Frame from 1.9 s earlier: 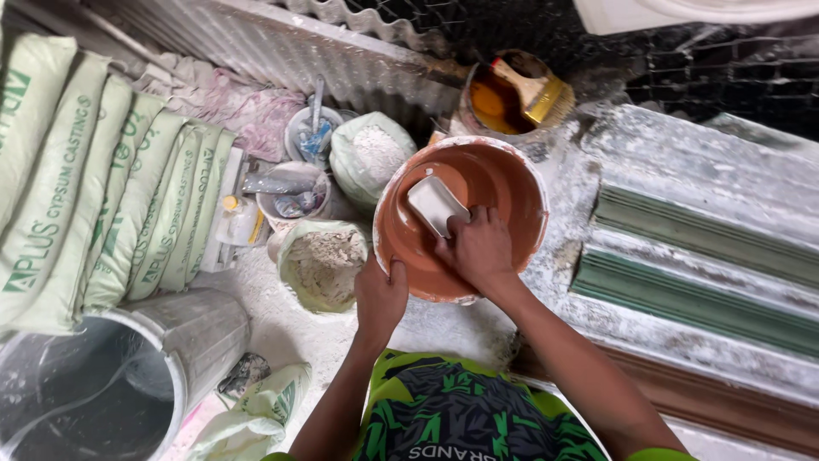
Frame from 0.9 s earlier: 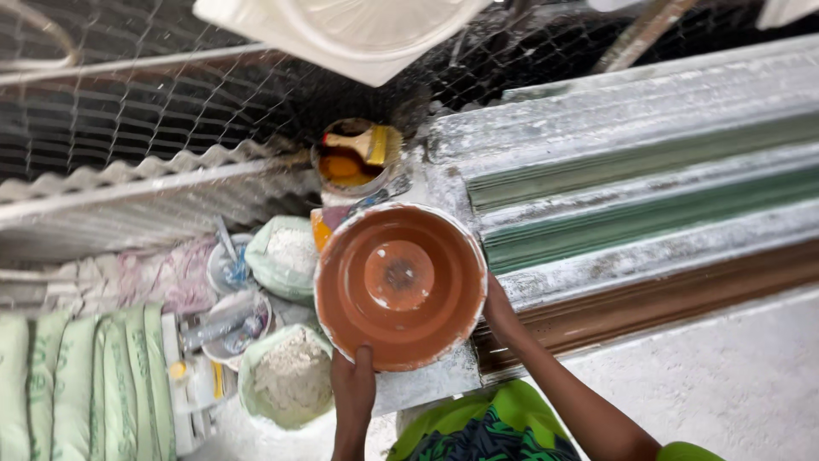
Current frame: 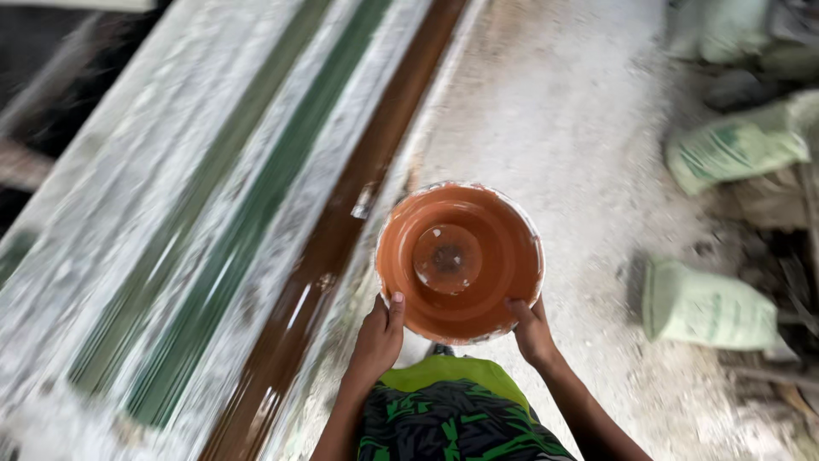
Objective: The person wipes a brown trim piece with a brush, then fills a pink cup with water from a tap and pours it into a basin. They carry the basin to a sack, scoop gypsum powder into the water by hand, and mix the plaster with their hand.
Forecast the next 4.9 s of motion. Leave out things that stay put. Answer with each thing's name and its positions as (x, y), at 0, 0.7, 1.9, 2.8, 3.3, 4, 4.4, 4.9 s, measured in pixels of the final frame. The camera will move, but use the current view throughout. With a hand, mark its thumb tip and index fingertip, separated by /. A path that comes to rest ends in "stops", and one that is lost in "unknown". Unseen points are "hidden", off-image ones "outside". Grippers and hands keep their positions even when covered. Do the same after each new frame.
orange plastic bucket: (458, 262) (592, 88) outside outside outside outside outside outside
left hand: (398, 296)/(390, 301) (522, 101)/(519, 110) outside outside outside outside outside outside
right hand: (511, 304)/(514, 278) (606, 154)/(614, 149) outside outside outside outside outside outside

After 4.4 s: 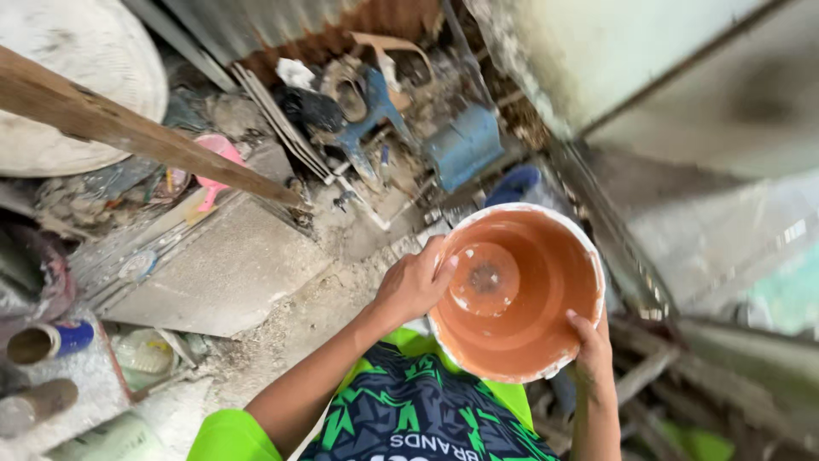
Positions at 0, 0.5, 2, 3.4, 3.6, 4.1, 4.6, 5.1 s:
orange plastic bucket: (516, 292) (518, 221) (328, 295) (282, 288) stops
pink plastic cup with handle: (218, 161) (218, 161) (218, 161) hidden (228, 241) (314, 227) stops
left hand: (453, 259)/(446, 240) (458, 255)/(441, 253) (362, 318)/(350, 323) unknown
right hand: (572, 312)/(584, 275) (554, 181)/(532, 157) (341, 254)/(331, 246) (330, 216)/(321, 214) (319, 218)/(310, 211) (310, 213)/(305, 207) (310, 210)/(305, 206) (310, 204)/(304, 202)

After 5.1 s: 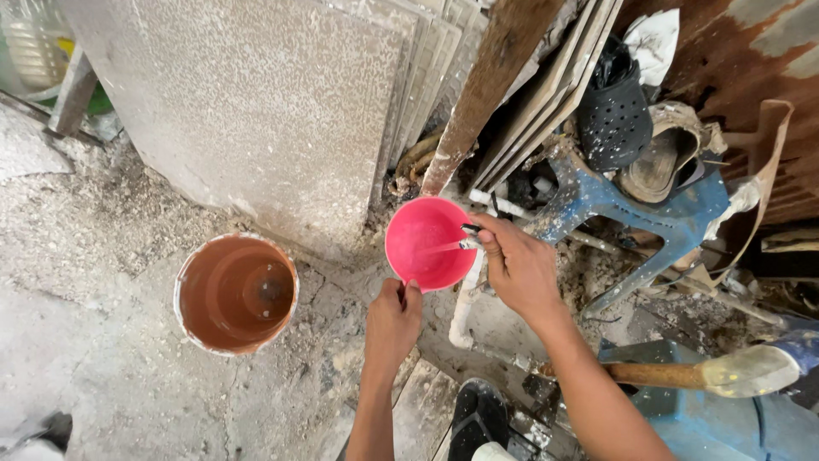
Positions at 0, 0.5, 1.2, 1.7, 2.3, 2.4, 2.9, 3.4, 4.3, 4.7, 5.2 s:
pink plastic cup with handle: (431, 242) (433, 241) (437, 242) (437, 241) (440, 232) (440, 231) (448, 230) (449, 228) (446, 234) (444, 239) (442, 243)
black tap handle: (473, 229) (478, 232) (479, 227) (480, 225) (482, 222) stops
left hand: (413, 281)/(406, 298) (416, 279)/(409, 301) (418, 278)/(412, 299) (417, 275)/(412, 296) (424, 268)/(418, 291) (424, 267)/(419, 290) (428, 265)/(424, 288) (430, 261)/(424, 286) (425, 267)/(420, 291) (421, 273)/(421, 296) (419, 274)/(418, 294)
right hand: (483, 230)/(475, 213) (502, 240)/(476, 221) (505, 237)/(478, 215) (504, 233)/(479, 210) (506, 232)/(482, 211) (507, 231)/(483, 210) stops

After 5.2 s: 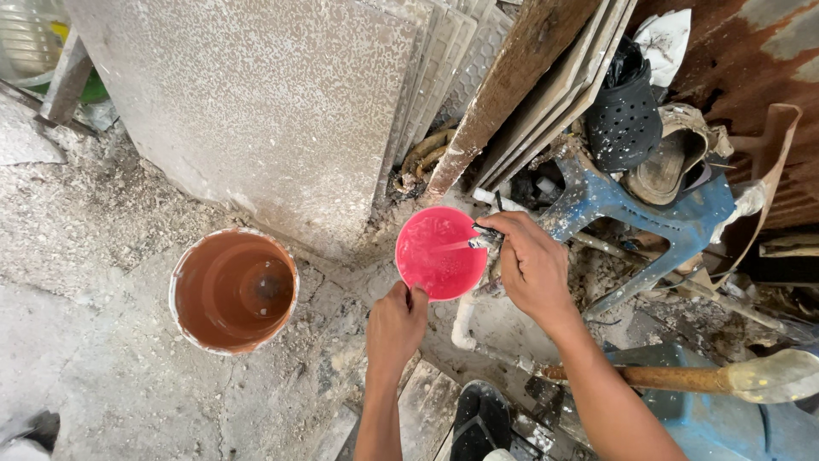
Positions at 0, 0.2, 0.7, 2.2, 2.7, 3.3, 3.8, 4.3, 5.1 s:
black tap handle: (486, 232) (488, 234) (482, 241) (477, 249) (478, 249) (479, 246) (482, 247) (479, 242) (479, 241)
right hand: (511, 239)/(487, 219) (511, 241)/(487, 221) (507, 249)/(482, 229) (505, 256)/(479, 236) (505, 256)/(479, 236) (507, 255)/(480, 235) (511, 255)/(482, 235) (508, 249)/(481, 231) (507, 248)/(481, 230)

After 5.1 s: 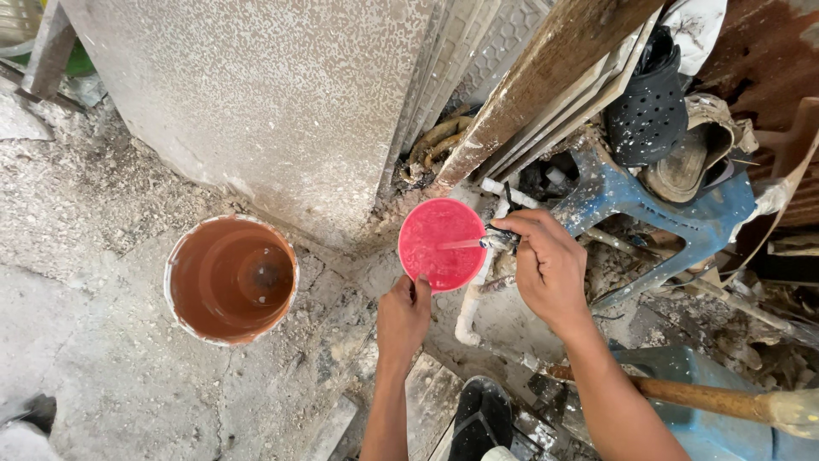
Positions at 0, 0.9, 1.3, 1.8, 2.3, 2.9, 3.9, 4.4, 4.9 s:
pink plastic cup with handle: (443, 243) (442, 238) (406, 236) (260, 281) (198, 346) (169, 348) (207, 281) (444, 229) (446, 228)
black tap handle: (502, 234) (518, 249) (528, 238) (528, 238) (528, 238) (528, 238) (528, 238) (528, 238) (512, 208)
left hand: (423, 278)/(422, 298) (421, 271)/(423, 295) (387, 270)/(390, 292) (271, 320)/(282, 336) (225, 374)/(230, 387) (217, 364)/(213, 377) (266, 305)/(252, 309) (434, 274)/(426, 279) (440, 275)/(432, 279)
right hand: (529, 241)/(502, 222) (535, 247)/(518, 264) (551, 241)/(534, 254) (349, 279)/(338, 272) (297, 300)/(284, 285) (313, 289)/(304, 280) (518, 261)/(507, 254) (518, 242)/(513, 217) (501, 207)/(497, 192)

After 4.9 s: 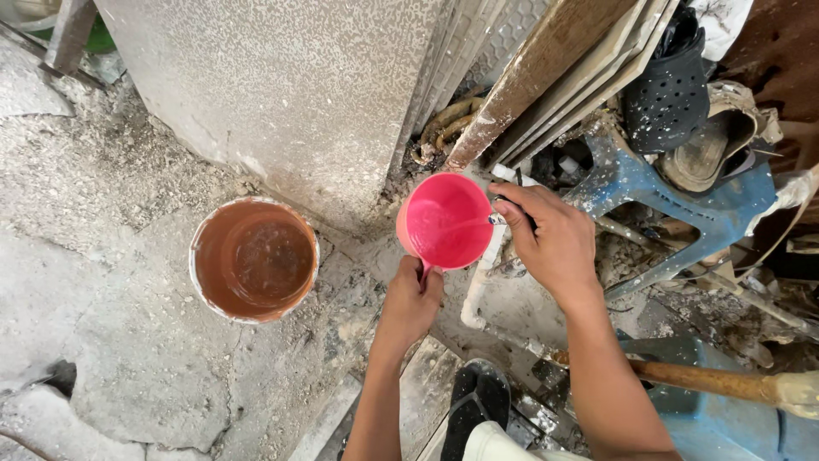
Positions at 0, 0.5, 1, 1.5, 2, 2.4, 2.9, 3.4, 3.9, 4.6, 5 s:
right hand: (497, 203)/(495, 188) (498, 204)/(494, 187) (507, 201)/(499, 183) (510, 200)/(502, 184) (511, 200)/(502, 185) (511, 200)/(502, 186) (513, 200)/(504, 187) (516, 200)/(506, 189) (522, 199)/(512, 177) (529, 208)/(508, 188) (528, 207)/(507, 188)

